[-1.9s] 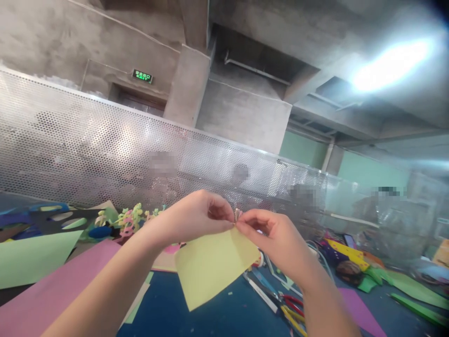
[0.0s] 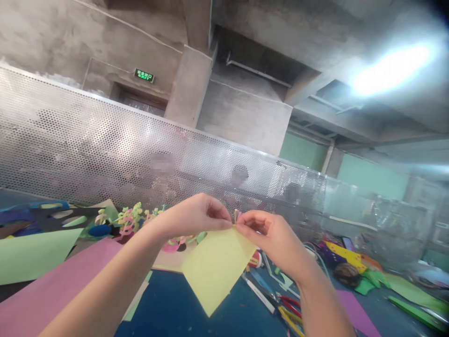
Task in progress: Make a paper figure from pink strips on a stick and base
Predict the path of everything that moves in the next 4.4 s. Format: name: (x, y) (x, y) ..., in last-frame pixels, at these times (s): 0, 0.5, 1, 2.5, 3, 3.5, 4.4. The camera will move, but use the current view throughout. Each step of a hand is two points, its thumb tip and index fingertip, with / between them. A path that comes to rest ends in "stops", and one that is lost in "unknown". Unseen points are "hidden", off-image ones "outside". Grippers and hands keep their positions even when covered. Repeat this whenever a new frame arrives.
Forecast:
pale yellow paper sheet / rolled stick: (217, 267) (215, 264) (215, 265) (211, 263) (208, 251) stops
right hand: (240, 226)/(237, 229) (241, 221)/(234, 224) (241, 224)/(237, 227) (239, 225)/(234, 227) (240, 223)/(234, 223) (248, 216)/(234, 218) (250, 213)/(236, 220)

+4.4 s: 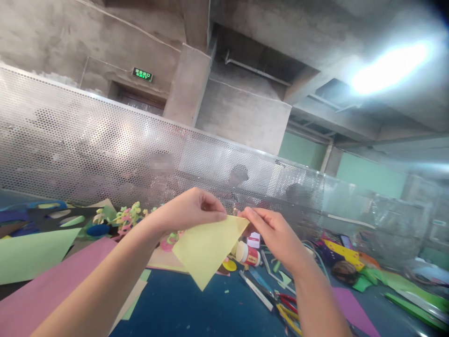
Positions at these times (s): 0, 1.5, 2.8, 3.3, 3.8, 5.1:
pale yellow paper sheet / rolled stick: (207, 248) (207, 253) (208, 250) (210, 253) (211, 265) (210, 257)
left hand: (225, 217)/(223, 225) (225, 221)/(224, 224) (228, 220)/(226, 225) (228, 224)/(227, 228) (225, 230)/(229, 233) (226, 230)/(224, 231)
right hand: (246, 211)/(233, 218) (235, 223)/(231, 224) (245, 219)/(236, 222) (241, 225)/(235, 222) (239, 231)/(234, 230) (233, 232)/(231, 236)

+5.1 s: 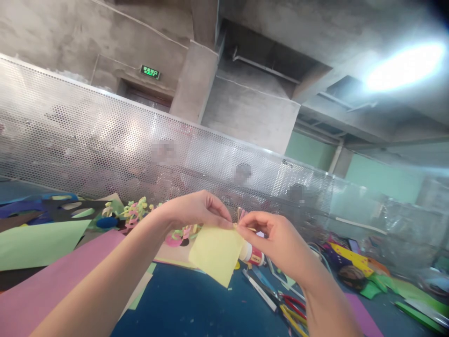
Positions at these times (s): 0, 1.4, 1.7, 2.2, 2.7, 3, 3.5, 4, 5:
pale yellow paper sheet / rolled stick: (217, 253) (219, 243) (222, 244) (228, 234) (226, 233) (227, 235) (226, 237) (226, 236) (226, 233)
left hand: (234, 227)/(232, 228) (231, 225)/(232, 230) (228, 223)/(230, 230) (229, 202)/(230, 215) (226, 215)/(228, 216) (227, 220)/(226, 221) (227, 224)/(227, 226) (227, 229)/(228, 225) (225, 234)/(228, 228)
right hand: (241, 230)/(238, 234) (241, 230)/(241, 235) (241, 225)/(234, 232) (248, 223)/(245, 227) (245, 221)/(235, 226) (242, 226)/(233, 221) (240, 230)/(237, 231) (238, 229)/(232, 232) (234, 230)/(227, 231)

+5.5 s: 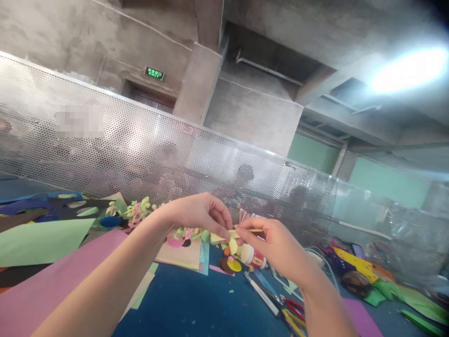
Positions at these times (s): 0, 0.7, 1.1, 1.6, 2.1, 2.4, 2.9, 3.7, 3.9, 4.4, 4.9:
pale yellow paper sheet / rolled stick: (232, 233) (232, 232) (233, 228) (236, 223) (246, 232) (282, 271) outside (257, 320) (255, 316) (247, 306) (247, 307)
left hand: (230, 239)/(232, 233) (230, 238)/(231, 237) (230, 232)/(232, 233) (232, 229)/(232, 231) (241, 235)/(244, 240) (283, 279)/(283, 283) outside (267, 333)/(264, 334) (265, 330)/(262, 329) (257, 316)/(253, 316) (257, 319)/(254, 319)
right hand: (240, 230)/(232, 235) (236, 235)/(233, 239) (248, 227)/(242, 230) (260, 214)/(248, 215) (273, 211)/(262, 221) (298, 254)/(284, 261) (286, 319)/outside outside outside unknown

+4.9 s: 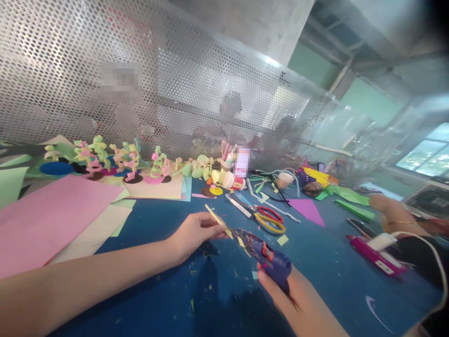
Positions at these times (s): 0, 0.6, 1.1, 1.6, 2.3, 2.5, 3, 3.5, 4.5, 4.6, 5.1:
pale yellow paper sheet / rolled stick: (219, 221) (220, 222) (221, 223) (220, 224) (221, 223) (221, 222) (221, 223) (221, 222) (212, 210) stops
dark blue hot glue gun: (267, 256) (265, 254) (270, 258) (260, 250) (272, 261) (270, 260) (271, 260) (322, 244) (318, 246) stops
left hand: (227, 228)/(225, 227) (228, 229)/(227, 225) (229, 231)/(228, 225) (230, 232)/(229, 225) (228, 229)/(228, 223) (228, 229)/(228, 224) (228, 229)/(228, 224) (229, 229)/(229, 224) (218, 213)/(220, 212) stops
right hand: (260, 272)/(257, 256) (259, 270)/(255, 253) (265, 275)/(259, 254) (258, 266)/(253, 245) (269, 279)/(264, 255) (266, 276)/(262, 252) (268, 275)/(265, 253) (315, 254)/(317, 248) (223, 221)/(222, 215) (222, 223)/(222, 217) (223, 221)/(223, 221)

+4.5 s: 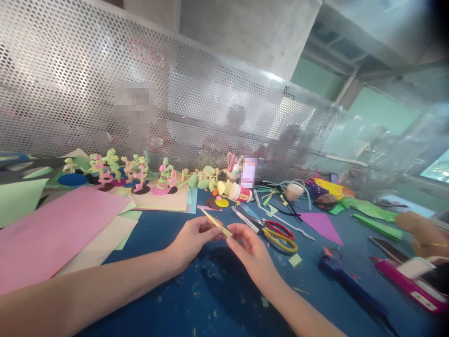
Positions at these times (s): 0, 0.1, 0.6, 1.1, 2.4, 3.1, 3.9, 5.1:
pale yellow paper sheet / rolled stick: (217, 224) (218, 224) (219, 224) (218, 225) (222, 229) (221, 228) (222, 232) (244, 231)
left hand: (224, 227)/(226, 227) (224, 228)/(226, 227) (225, 230)/(227, 229) (223, 226)/(223, 227) (219, 220)/(222, 226) (221, 222)/(222, 227) (218, 220)/(220, 222) (231, 242)/(231, 244)
right hand: (229, 237)/(228, 230) (228, 239)/(228, 232) (230, 237)/(229, 236) (234, 237)/(231, 238) (235, 234)/(226, 247) (229, 245)/(228, 251) (230, 244)/(229, 252) (233, 238)/(230, 241)

